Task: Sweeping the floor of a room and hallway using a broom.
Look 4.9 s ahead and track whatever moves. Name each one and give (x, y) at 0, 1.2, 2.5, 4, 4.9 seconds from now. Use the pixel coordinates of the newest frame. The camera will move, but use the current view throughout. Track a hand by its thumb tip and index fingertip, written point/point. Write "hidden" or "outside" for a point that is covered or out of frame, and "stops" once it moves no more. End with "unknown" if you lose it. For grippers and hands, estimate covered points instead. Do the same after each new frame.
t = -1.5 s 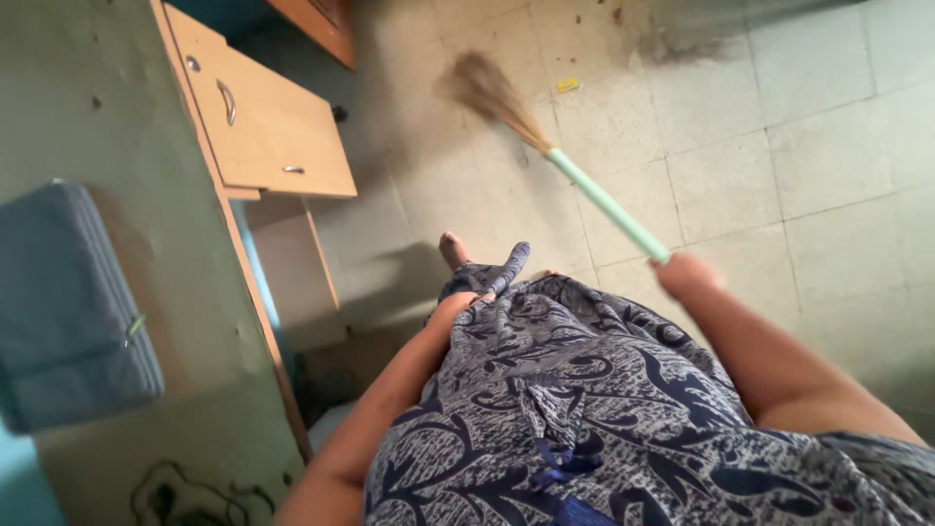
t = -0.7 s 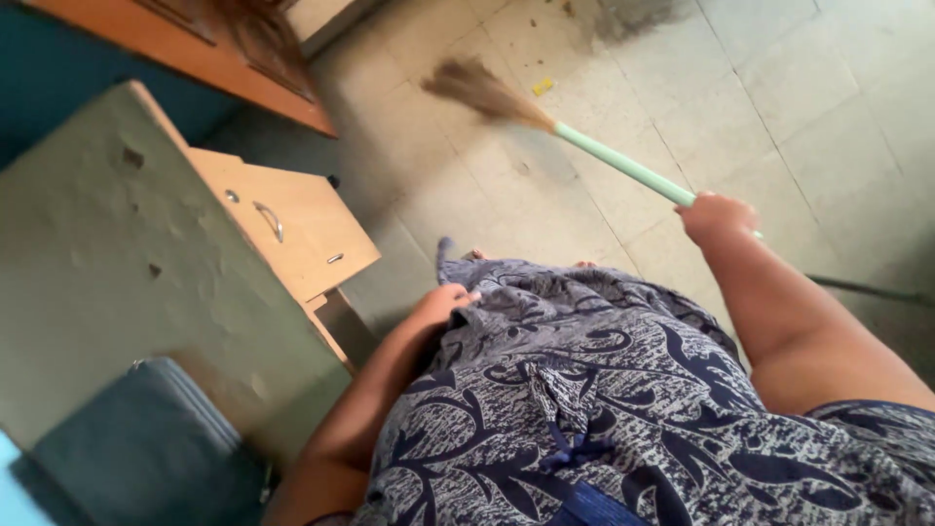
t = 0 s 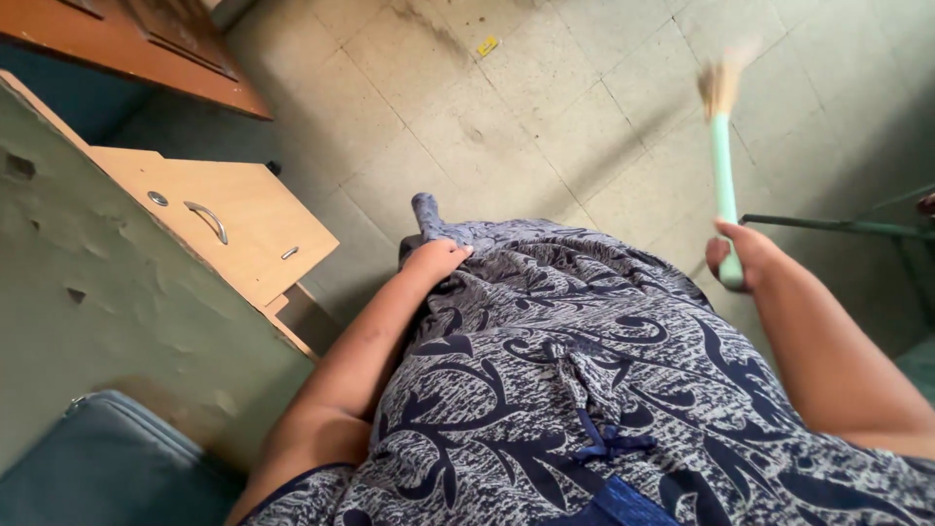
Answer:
grass broom with mint-green handle: (720, 143) (664, 168) (541, 224) (725, 57) (727, 74)
left hand: (471, 249)/(458, 260) (473, 241)/(462, 252) (475, 250)/(462, 260) (554, 186)/(552, 194) (557, 189)/(554, 195)
right hand: (712, 223)/(721, 239) (675, 267)/(685, 269) (612, 262)/(607, 277) (683, 151)/(685, 154) (698, 157)/(706, 158)

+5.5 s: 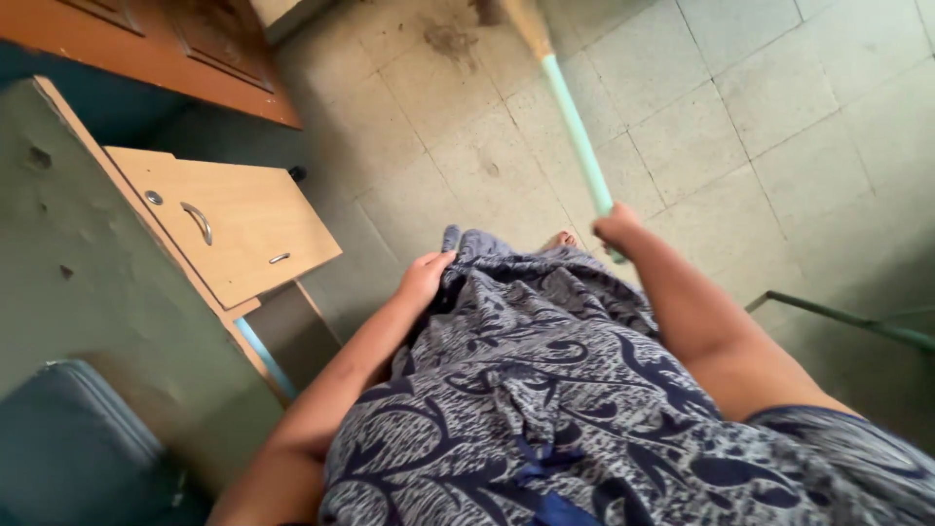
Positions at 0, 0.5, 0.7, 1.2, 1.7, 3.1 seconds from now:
grass broom with mint-green handle: (558, 85) (701, 103) (677, 47) outside outside (499, 77)
left hand: (451, 254)/(455, 264) (456, 215)/(460, 225) (455, 200)/(465, 214) (483, 187)/(492, 201) (492, 162)/(500, 176) (431, 282)/(427, 286)
right hand: (599, 229)/(606, 222) (671, 227)/(678, 227) (677, 167)/(679, 172) (701, 29)/(710, 25) (641, 74)/(647, 67) (601, 193)/(606, 181)

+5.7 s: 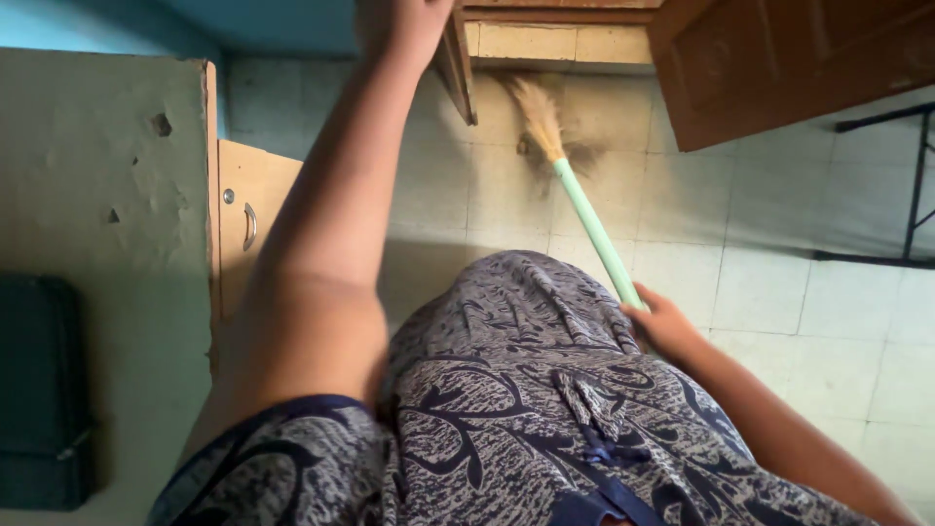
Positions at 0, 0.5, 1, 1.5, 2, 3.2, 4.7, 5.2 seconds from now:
grass broom with mint-green handle: (571, 184) (444, 209) (365, 159) (321, 146) (368, 168) (307, 206) (428, 196) (496, 232)
brown carved wooden door leaf with metal bolt: (454, 51) (428, 35) (428, 35) (428, 35) (428, 35) (428, 35) hidden hidden
left hand: outside (277, 184)/(268, 173) (263, 194)/(264, 184) (246, 191)/(246, 192) (260, 188)/(258, 194) (258, 186)/(259, 196) unknown
right hand: (621, 309)/(625, 284) (546, 321)/(551, 286) (457, 173)/(436, 157) (356, 191)/(359, 171) (402, 266)/(407, 266) (359, 313)/(357, 296) (467, 279)/(474, 261) (504, 378)/(522, 358)

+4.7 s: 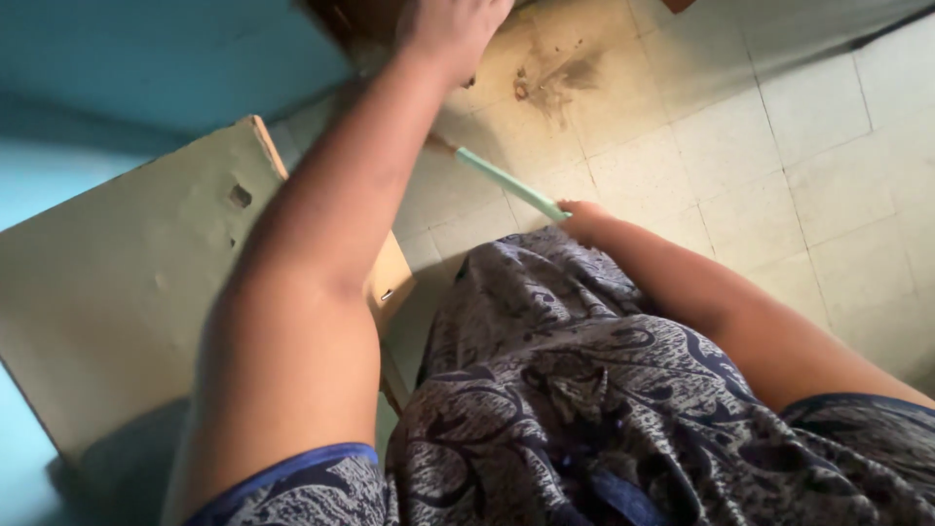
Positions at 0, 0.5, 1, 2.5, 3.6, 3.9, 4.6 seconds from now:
grass broom with mint-green handle: (482, 165) (570, 161) (542, 254) (617, 161) (705, 52) (773, 9) (780, 55)
brown carved wooden door leaf with metal bolt: hidden hidden (324, 3) (349, 118) stops
right hand: (558, 223)/(554, 205) (653, 290)/(656, 266) (682, 340)/(668, 306) (753, 289)/(745, 262) (832, 68)/(804, 59) outside outside

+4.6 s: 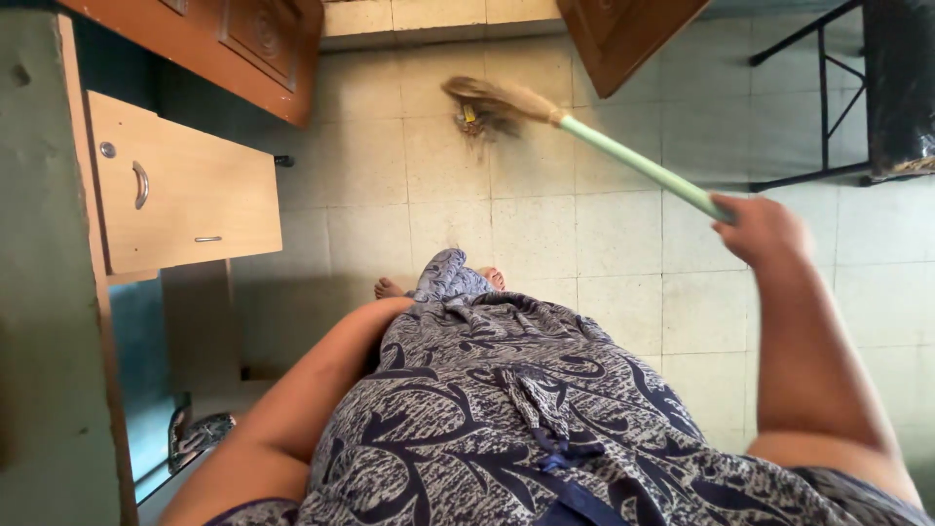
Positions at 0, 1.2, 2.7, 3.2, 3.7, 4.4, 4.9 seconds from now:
grass broom with mint-green handle: (587, 134) (528, 232) (362, 204) (376, 211) (340, 215) (377, 167) outside
left hand: (421, 299)/(427, 300) (365, 287)/(365, 296) (342, 321)/(340, 322) (354, 318)/(354, 315) (338, 326)/(339, 324) (349, 259)/(351, 269) (415, 64)/(416, 75)
right hand: (708, 228)/(710, 198) (543, 353)/(552, 339) (383, 262)/(383, 271) (399, 365)/(421, 335) (389, 307)/(399, 281) (418, 313)/(435, 280) (491, 89)/(494, 40)

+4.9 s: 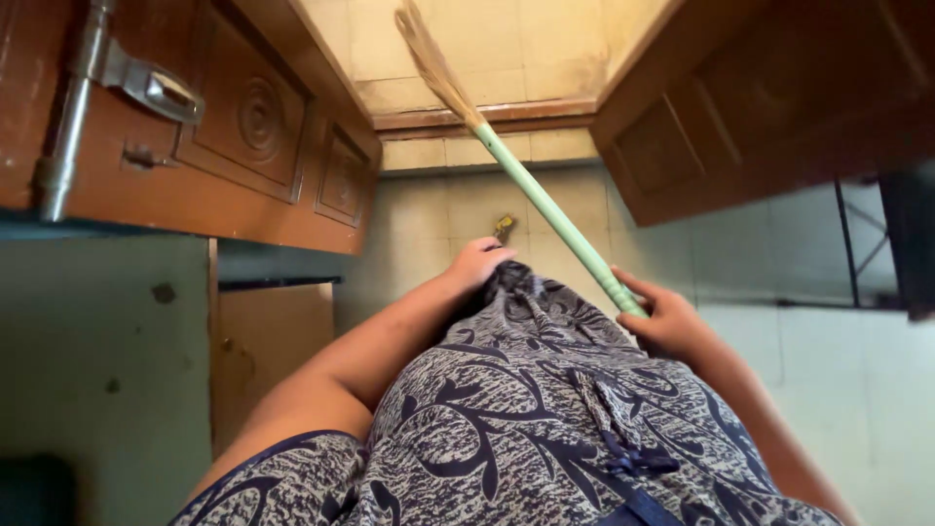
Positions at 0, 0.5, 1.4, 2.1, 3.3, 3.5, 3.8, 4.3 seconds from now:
grass broom with mint-green handle: (504, 158) (454, 98) outside outside outside outside outside outside
left hand: (510, 255)/(507, 260) (538, 86)/(533, 99) outside outside outside outside outside outside
right hand: (617, 322)/(611, 269) (554, 139)/(541, 131) outside outside outside outside outside outside

